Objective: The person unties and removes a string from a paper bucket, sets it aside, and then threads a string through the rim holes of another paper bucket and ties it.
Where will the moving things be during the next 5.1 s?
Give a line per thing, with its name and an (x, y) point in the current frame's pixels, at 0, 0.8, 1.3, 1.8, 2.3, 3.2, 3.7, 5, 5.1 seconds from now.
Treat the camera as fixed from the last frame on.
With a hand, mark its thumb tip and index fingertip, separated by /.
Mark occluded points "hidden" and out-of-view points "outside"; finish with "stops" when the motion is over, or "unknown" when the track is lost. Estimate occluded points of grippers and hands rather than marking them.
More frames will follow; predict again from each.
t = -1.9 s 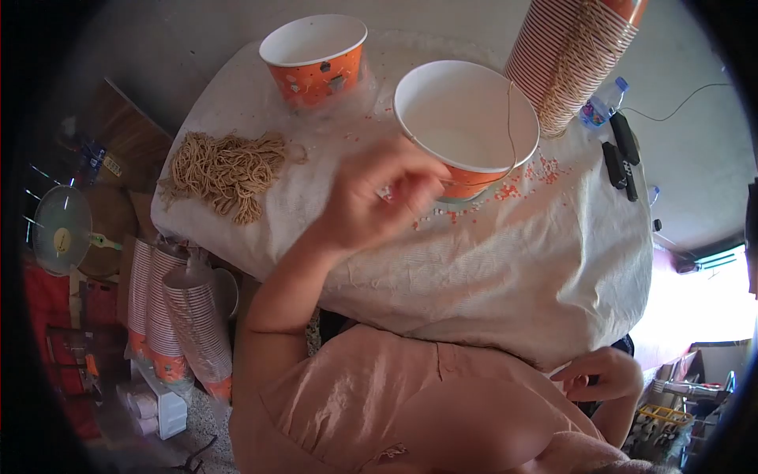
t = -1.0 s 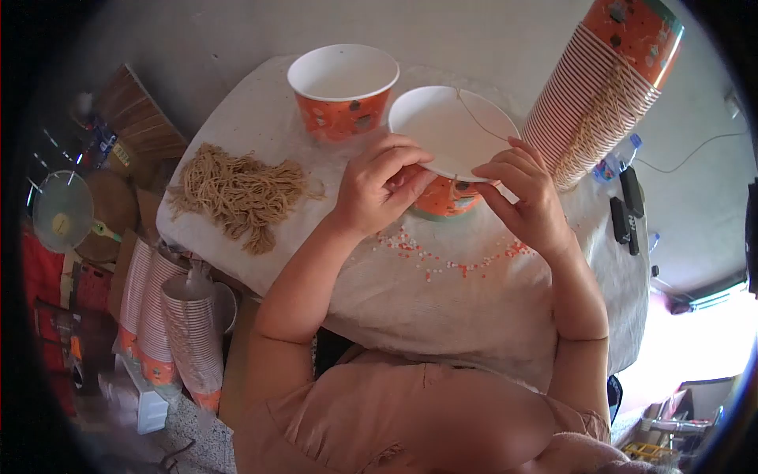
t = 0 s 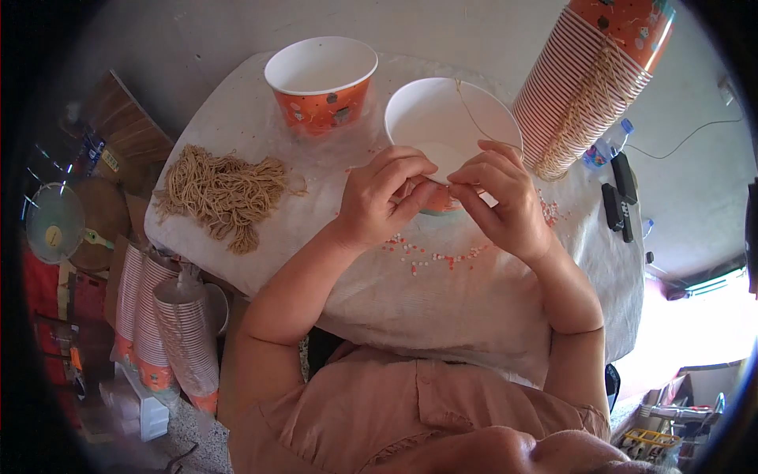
left hand: (430, 184)/(432, 167) (438, 188)/(432, 180) (433, 182)/(436, 180) (430, 182)/(443, 182) (424, 176)/(435, 178) (419, 169)/(420, 179) (440, 190)/(443, 190) stops
right hand: (456, 192)/(459, 180) (450, 192)/(455, 175) (455, 190)/(456, 174) (462, 201)/(452, 186) (456, 211)/(444, 197) (450, 204)/(440, 190) (453, 199)/(452, 175) (446, 184)/(457, 166) (446, 185)/(459, 166)

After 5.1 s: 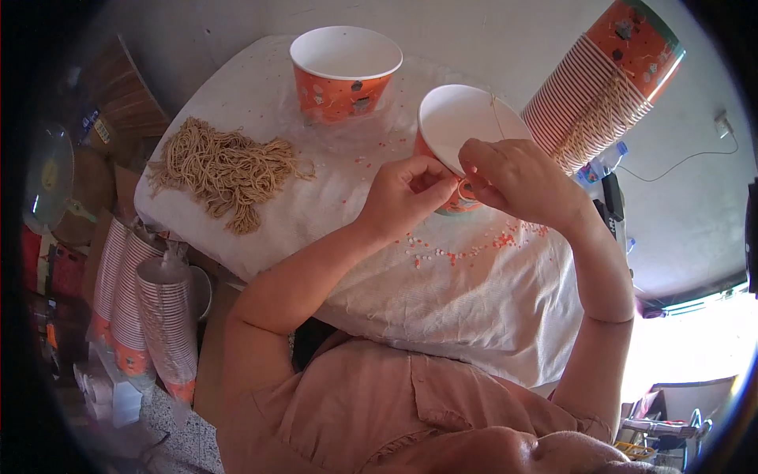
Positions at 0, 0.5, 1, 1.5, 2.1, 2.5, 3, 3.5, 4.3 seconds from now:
orange paper bucket: (467, 142) (483, 154) (482, 161) stops
twine string: (501, 135) (455, 175) stops
left hand: (456, 184)/(457, 184) (450, 185)/(445, 178) (443, 184)/(440, 177) (444, 183)/(441, 177) (445, 185)/(446, 174) (444, 185)/(444, 177) stops
right hand: (468, 181)/(482, 165) (462, 177)/(467, 166) (459, 173)/(462, 168) (465, 179)/(465, 167) (459, 182)/(465, 171) (461, 177)/(468, 170) (458, 178)/(462, 167) stops

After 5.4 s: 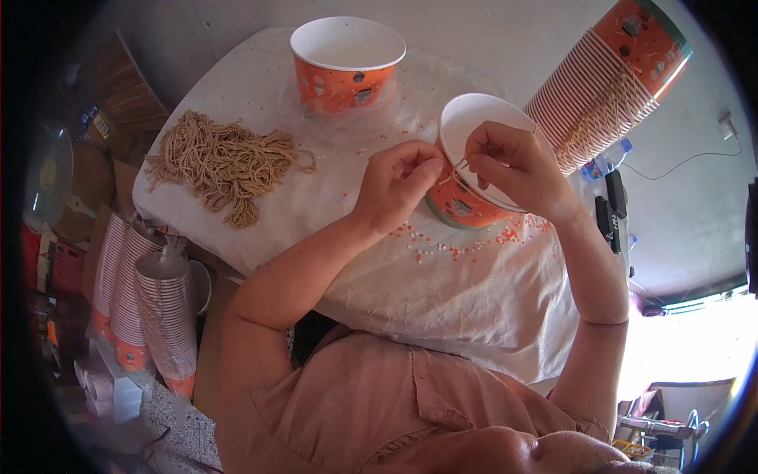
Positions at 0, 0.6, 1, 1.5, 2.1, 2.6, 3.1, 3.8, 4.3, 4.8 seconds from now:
twine string: (464, 172) (477, 185) (474, 189) (469, 185) (464, 167) (464, 166) (468, 163) (514, 159) (509, 158) (503, 161)
left hand: (442, 170)/(444, 168) (451, 180)/(452, 177) (449, 177)/(451, 178) (455, 183)/(457, 188) (456, 187)/(458, 192) (455, 183)/(457, 190) (457, 188)/(459, 192) stops
right hand: (473, 160)/(470, 160) (482, 156)/(478, 150) (472, 170)/(469, 162) (472, 172)/(474, 166) (474, 158)/(476, 152) (476, 169)/(472, 157) (480, 149)/(482, 143) (479, 210)/(479, 191) (476, 209)/(476, 194) (477, 214)/(469, 197)

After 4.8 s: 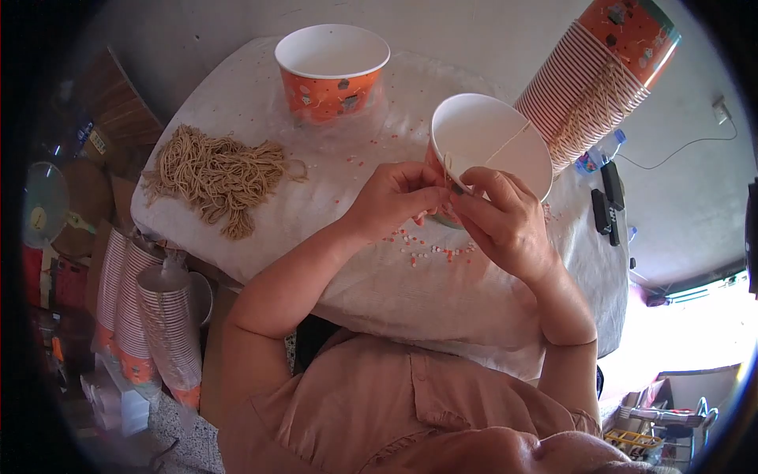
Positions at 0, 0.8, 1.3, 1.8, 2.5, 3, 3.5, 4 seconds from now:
right hand: (466, 215)/(457, 199) (477, 215)/(472, 195) (469, 218)/(466, 201) (467, 227)/(458, 208) (467, 215)/(472, 202) (466, 217)/(469, 204) (468, 216)/(473, 207) (466, 221)/(468, 212)

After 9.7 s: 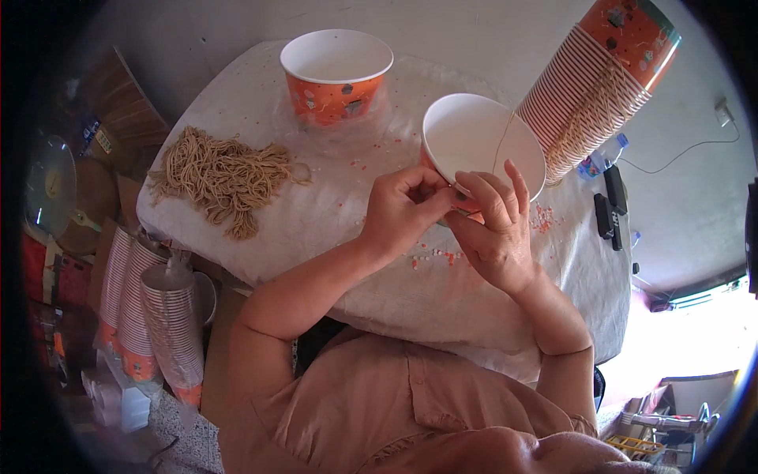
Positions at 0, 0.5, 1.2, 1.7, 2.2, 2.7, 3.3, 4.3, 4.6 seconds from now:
orange paper bucket: (478, 155) (481, 155) (481, 153) (471, 147) (465, 146) (468, 169) (501, 163) (651, 32) (641, 34)
twine string: (495, 160) (497, 158) (498, 153) (485, 143) (465, 176) (463, 159) (506, 135) (673, 44) (660, 42)
left hand: (452, 192)/(449, 195) (454, 192)/(452, 193) (437, 178)/(438, 165) (449, 195)/(450, 179) (423, 166)/(422, 151) (392, 132)/(400, 130) (408, 145)/(413, 133) (438, 201)/(445, 189) (436, 201)/(444, 191)
right hand: (458, 226)/(455, 218) (457, 224)/(456, 219) (470, 215)/(461, 200) (476, 211)/(476, 208) (548, 176)/(553, 164) (534, 226)/(539, 189) (541, 222)/(556, 189) unknown

